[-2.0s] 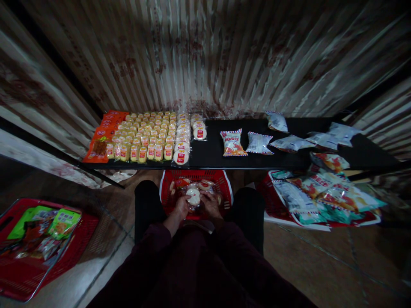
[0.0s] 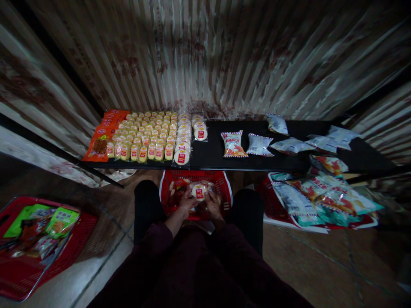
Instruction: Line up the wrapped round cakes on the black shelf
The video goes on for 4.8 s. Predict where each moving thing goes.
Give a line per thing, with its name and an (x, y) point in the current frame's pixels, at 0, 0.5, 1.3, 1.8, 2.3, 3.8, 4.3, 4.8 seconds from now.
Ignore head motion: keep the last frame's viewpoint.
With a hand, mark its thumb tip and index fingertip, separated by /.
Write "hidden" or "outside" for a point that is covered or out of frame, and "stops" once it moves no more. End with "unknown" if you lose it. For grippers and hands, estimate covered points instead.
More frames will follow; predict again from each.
wrapped round white cake with red label: (199, 192) (201, 191) (207, 187) (211, 182) (210, 170) (208, 145) (206, 141) (205, 139)
left hand: (199, 198)/(194, 191) (199, 194)/(195, 191) (204, 192)/(202, 187) (205, 186)/(205, 182) (203, 175)/(204, 171) (202, 154)/(204, 146) (202, 151)/(204, 143) (204, 149)/(205, 140)

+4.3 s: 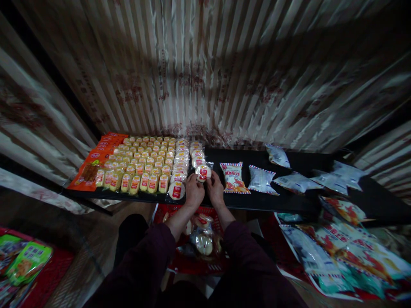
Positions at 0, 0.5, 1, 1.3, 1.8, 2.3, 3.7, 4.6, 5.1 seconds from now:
wrapped round white cake with red label: (203, 173) (202, 170) (201, 166) (200, 166) (200, 166) (198, 164) (199, 164) (198, 167) (199, 168)
left hand: (198, 185)/(201, 175) (200, 182)/(202, 171) (201, 179)/(199, 169) (201, 179)/(198, 170) (202, 178)/(200, 170) (201, 180)/(200, 169) (201, 180)/(200, 168) (202, 183)/(202, 173) (203, 190)/(204, 183)
right hand: (208, 177)/(209, 171) (207, 174)/(208, 168) (206, 173)/(207, 167) (206, 172)/(207, 167) (205, 172)/(208, 166) (205, 168)/(206, 162) (205, 169)/(207, 163) (207, 175)/(207, 170) (206, 183)/(203, 178)

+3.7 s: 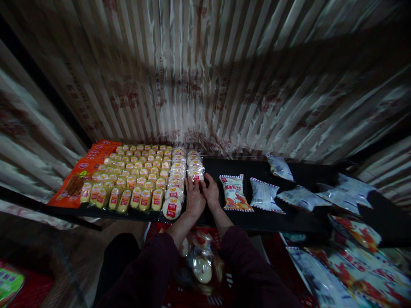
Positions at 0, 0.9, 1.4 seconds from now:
left hand: (198, 194)/(198, 180) (200, 198)/(200, 186) (201, 207)/(202, 198)
right hand: (203, 181)/(205, 174) (205, 188)/(205, 182) (204, 197)/(201, 192)

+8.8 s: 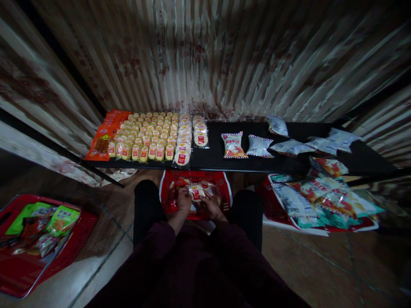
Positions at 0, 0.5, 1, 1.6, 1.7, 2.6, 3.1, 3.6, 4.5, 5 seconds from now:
wrapped round white cake with red label: (196, 193) (194, 192) (191, 194) (190, 195) (190, 196) (196, 195) (199, 194) (201, 191) (207, 178) (208, 167)

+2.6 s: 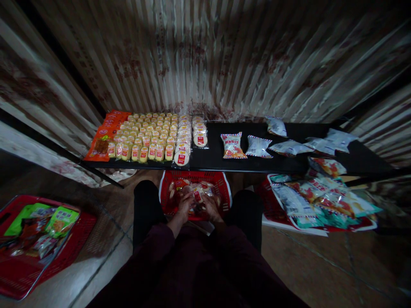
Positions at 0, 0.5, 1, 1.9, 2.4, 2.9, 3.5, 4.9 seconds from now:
wrapped round white cake with red label: (196, 195) (199, 195) (201, 191) (207, 178) (207, 167) (207, 155) (205, 148) (202, 143)
left hand: (195, 197)/(194, 193) (196, 197)/(193, 193) (196, 193)/(193, 187) (198, 183)/(199, 179) (199, 174)/(200, 167) (201, 166)/(203, 158) (204, 164)/(205, 151) (205, 163)/(206, 149)

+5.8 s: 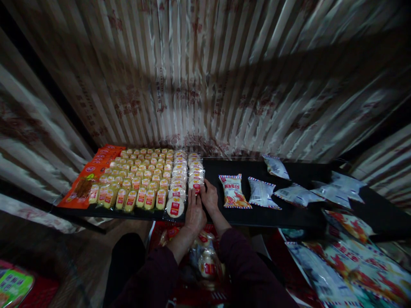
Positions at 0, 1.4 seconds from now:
left hand: (199, 210)/(199, 194) (199, 233)/(202, 213)
right hand: (203, 185)/(203, 180) (201, 213)/(196, 206)

